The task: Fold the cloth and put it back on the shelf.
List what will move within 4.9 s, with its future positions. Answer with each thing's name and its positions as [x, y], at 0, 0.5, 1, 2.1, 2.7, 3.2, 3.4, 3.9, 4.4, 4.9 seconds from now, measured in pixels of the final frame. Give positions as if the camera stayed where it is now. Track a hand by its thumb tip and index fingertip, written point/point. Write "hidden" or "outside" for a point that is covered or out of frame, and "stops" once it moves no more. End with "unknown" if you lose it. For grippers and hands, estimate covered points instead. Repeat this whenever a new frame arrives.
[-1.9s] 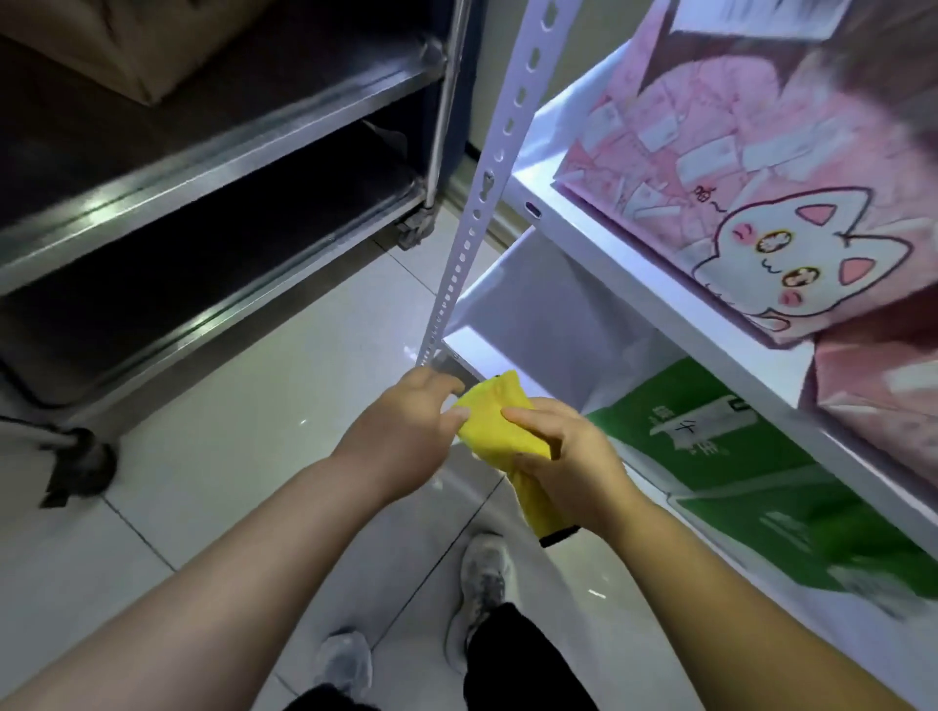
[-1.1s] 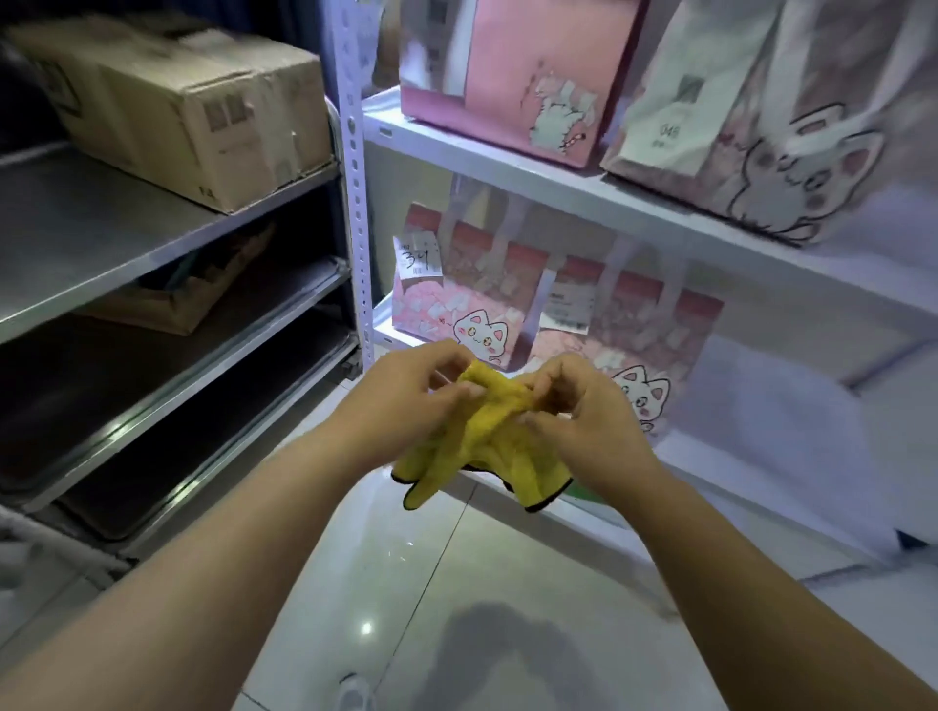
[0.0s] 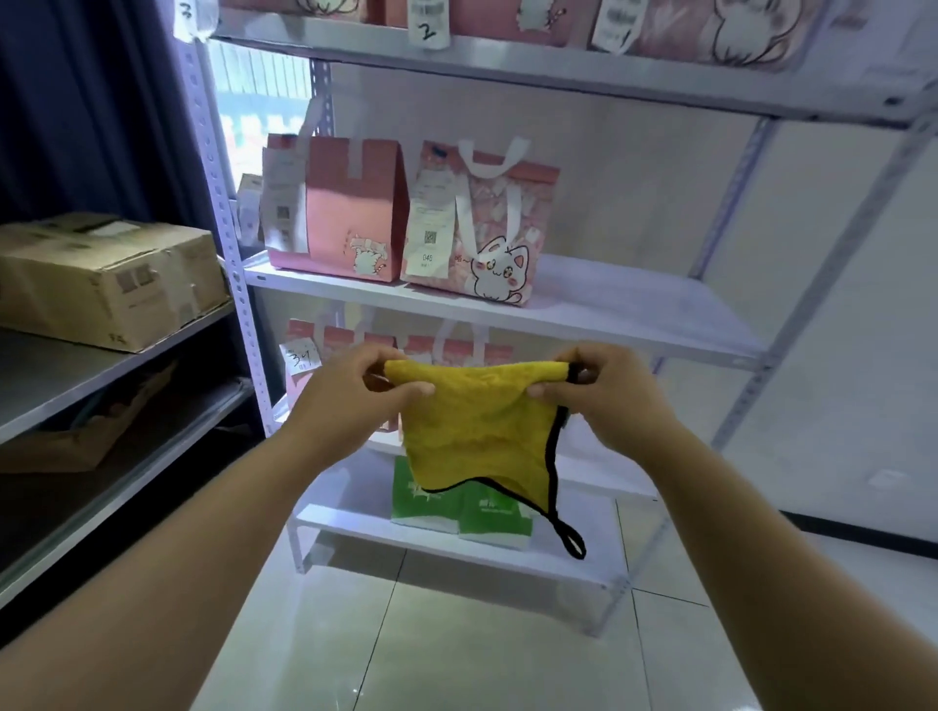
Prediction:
yellow cloth with black trim: [481, 430] [528, 395] [644, 345] [648, 309] [651, 294] [647, 302] [650, 302] [672, 307] [715, 314] [731, 303]
left hand: [428, 384]/[415, 371] [464, 337]/[465, 343] [588, 293]/[589, 296] [617, 265]/[615, 268] [612, 267]/[616, 270] [609, 295]/[613, 300] [627, 304]/[622, 300] [642, 301]/[648, 297] [694, 329]/[693, 335] [702, 290]/[704, 287]
right hand: [529, 389]/[544, 381] [610, 358]/[610, 356] [716, 303]/[716, 304] [687, 272]/[691, 277] [700, 287]/[691, 276] [697, 312]/[679, 312] [681, 293]/[675, 289] [694, 315]/[685, 296] [750, 325]/[746, 322] [747, 280]/[749, 277]

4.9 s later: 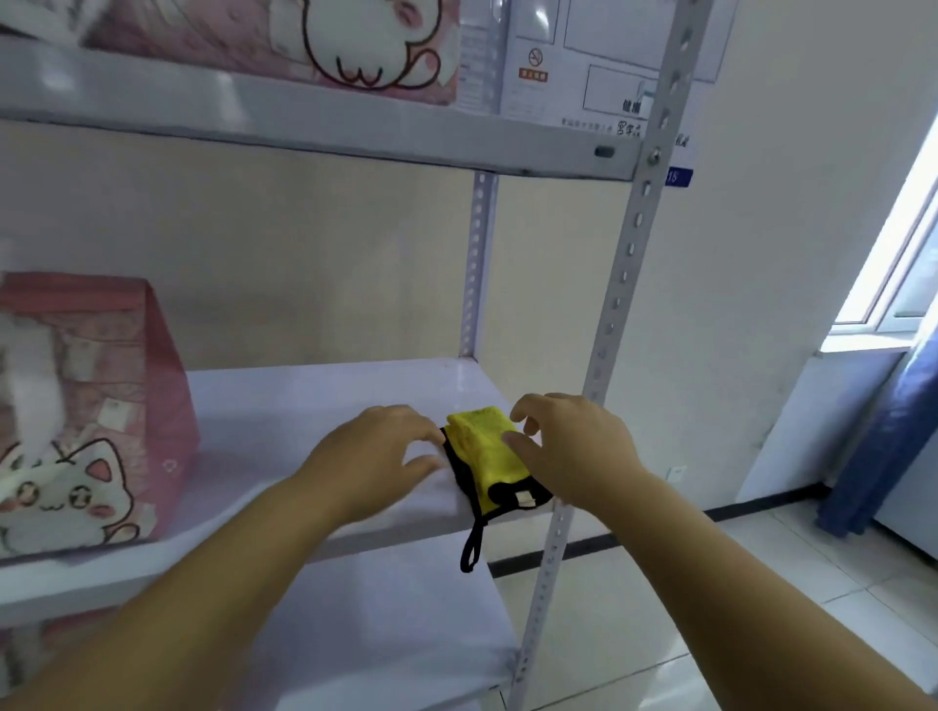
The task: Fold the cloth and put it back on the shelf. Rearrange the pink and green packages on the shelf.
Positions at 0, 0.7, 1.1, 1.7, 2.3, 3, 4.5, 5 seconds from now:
pink patterned cat bag with receipt marked 1: [278, 41] [278, 41] [278, 41] outside outside [403, 374] [337, 420] [337, 420]
left hand: [444, 451]/[449, 438] [181, 221]/[172, 236] outside outside outside [45, 624]/outside [69, 526]/[56, 490] outside
right hand: [503, 423]/[505, 408] [418, 166]/[432, 182] outside outside/[441, 23] outside [573, 499]/[589, 471] [390, 440]/[390, 426] outside

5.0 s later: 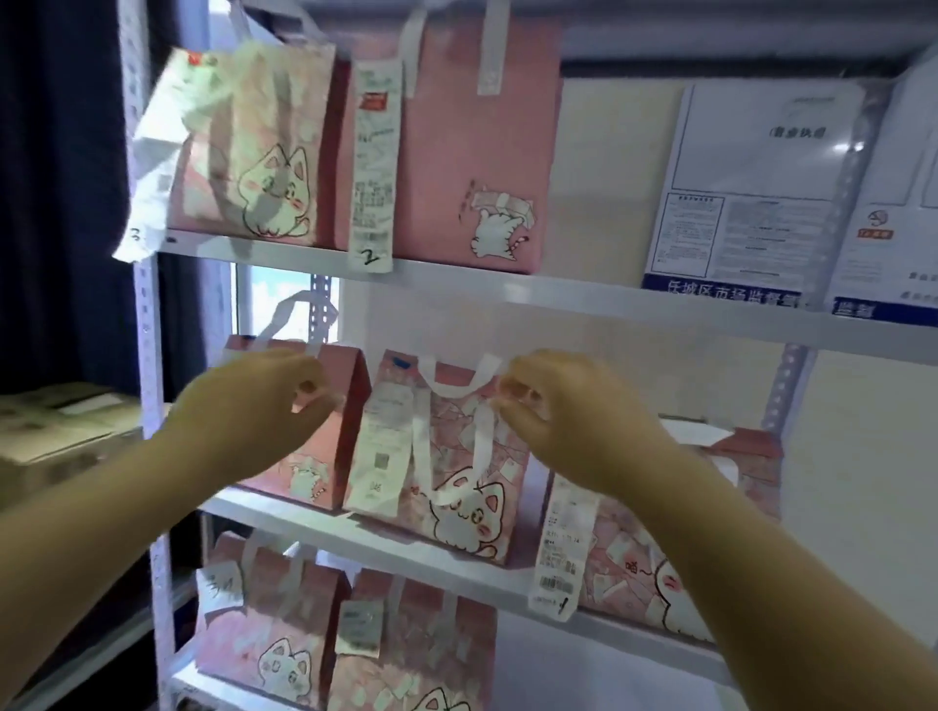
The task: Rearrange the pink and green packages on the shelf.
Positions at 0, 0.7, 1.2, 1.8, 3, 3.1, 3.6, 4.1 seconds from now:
pink patterned cat bag with receipt marked 3: [246, 147] [246, 147] [244, 153] [222, 110] [705, 61] [739, 90] [732, 185] [705, 214]
left hand: [344, 393]/[330, 391] [136, 195]/[125, 175] [139, 174]/[118, 188] [75, 154]/[82, 153] [449, 103]/[453, 65] [505, 134]/[506, 99] [578, 211]/[585, 184] [571, 197]/[558, 194]
right hand: [488, 393]/[497, 393] [270, 189]/[293, 177] [314, 179]/[315, 173] [270, 143]/[265, 126] outside outside [869, 221]/[865, 192] [838, 220]/[864, 196]

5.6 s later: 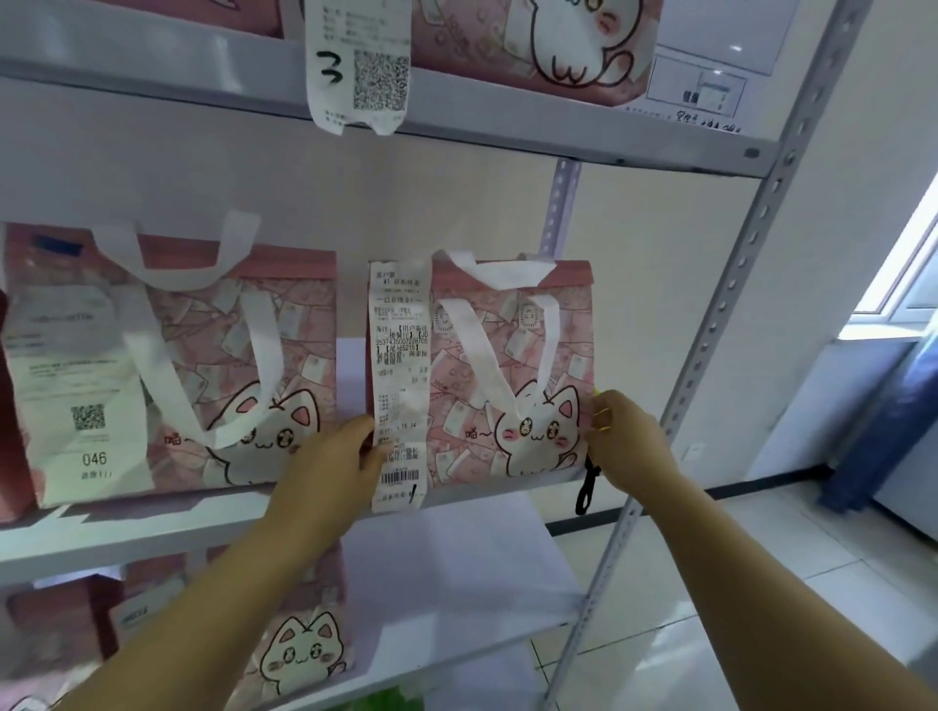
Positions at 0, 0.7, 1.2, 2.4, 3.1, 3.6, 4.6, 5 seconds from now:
pink patterned cat bag with receipt marked 1: [487, 375] [482, 417] hidden hidden outside outside stops
left hand: [387, 438]/[382, 438] outside/[244, 661] unknown
right hand: [595, 428]/[581, 413] [726, 569]/[720, 562] unknown

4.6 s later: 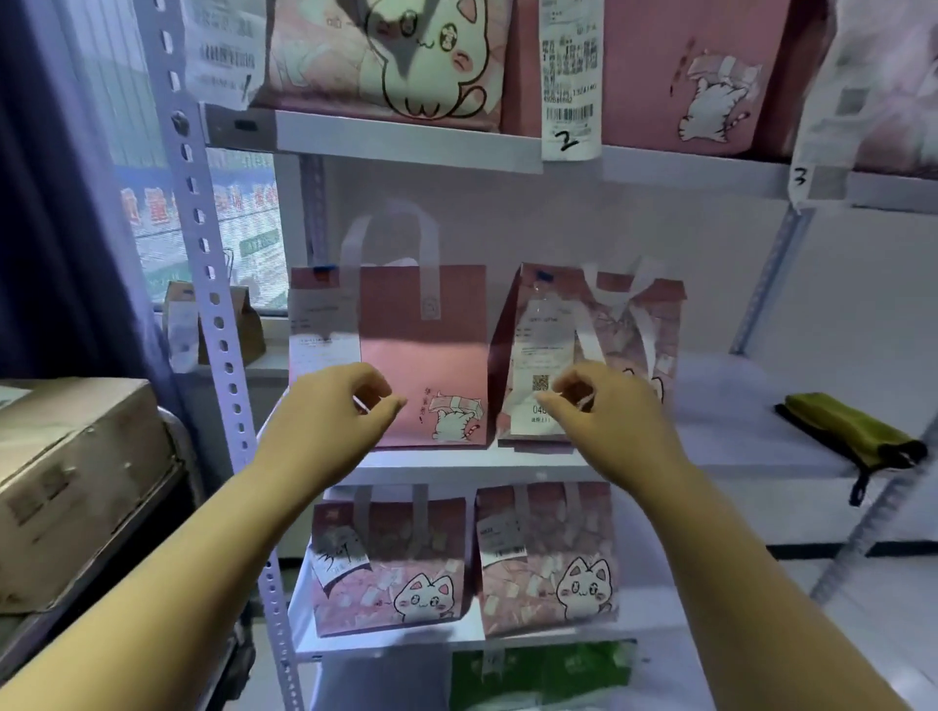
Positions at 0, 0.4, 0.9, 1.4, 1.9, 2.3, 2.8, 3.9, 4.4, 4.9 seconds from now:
pink patterned cat bag with receipt 046: [589, 349] [589, 349] [589, 349] [588, 356] [685, 366] [746, 369] stops
plain pink bag with receipt 366: [390, 352] [390, 352] [390, 352] [390, 352] [390, 352] [390, 352] [390, 352] [390, 352] [395, 357] [447, 371]
left hand: [405, 390]/[393, 402] [486, 420]/[482, 428] [543, 388]/[508, 352] [522, 384]/[520, 369] [633, 382]/[638, 371] [716, 390]/[715, 379] [731, 410]/[715, 395] [374, 443]/[367, 431] [321, 385]/[280, 345] [366, 392]/[354, 378]
right hand: [539, 388]/[550, 390] [628, 428]/[633, 435] [669, 417]/[689, 383] [680, 415]/[672, 401] [790, 420]/[784, 408] [864, 425]/[853, 414] [885, 408]/[889, 403] [523, 420]/[523, 416] [473, 387]/[479, 342] [539, 398]/[538, 367]

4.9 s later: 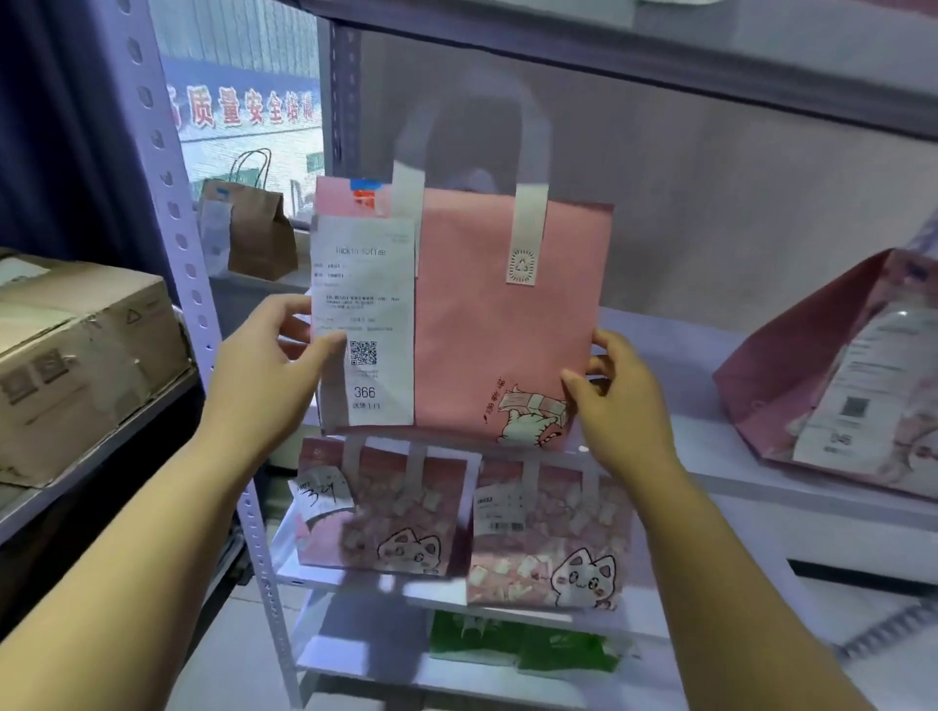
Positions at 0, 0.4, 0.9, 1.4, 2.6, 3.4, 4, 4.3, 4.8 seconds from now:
plain pink bag with receipt 366: [457, 315] [541, 374] [709, 574] [747, 658] [732, 573] stops
pink patterned cat bag with label 34: [381, 509] [381, 509] [381, 509] [381, 509] [381, 509] [381, 509] [381, 509] [386, 505] [390, 525]
left hand: [341, 325]/[329, 306] [465, 442]/[462, 422] outside/[739, 638] [720, 668]/[716, 633] [720, 611]/[702, 582] [500, 709]/[485, 702] [318, 578]/[308, 555] [318, 517]/[307, 494] [296, 514]/[300, 499]
right hand: [566, 368]/[573, 329] [734, 491]/[750, 452] outside outside/[909, 690] [835, 618]/[833, 599] [641, 660]/[630, 644] [454, 571]/[464, 541] [452, 526]/[463, 517] [464, 519]/[463, 517]

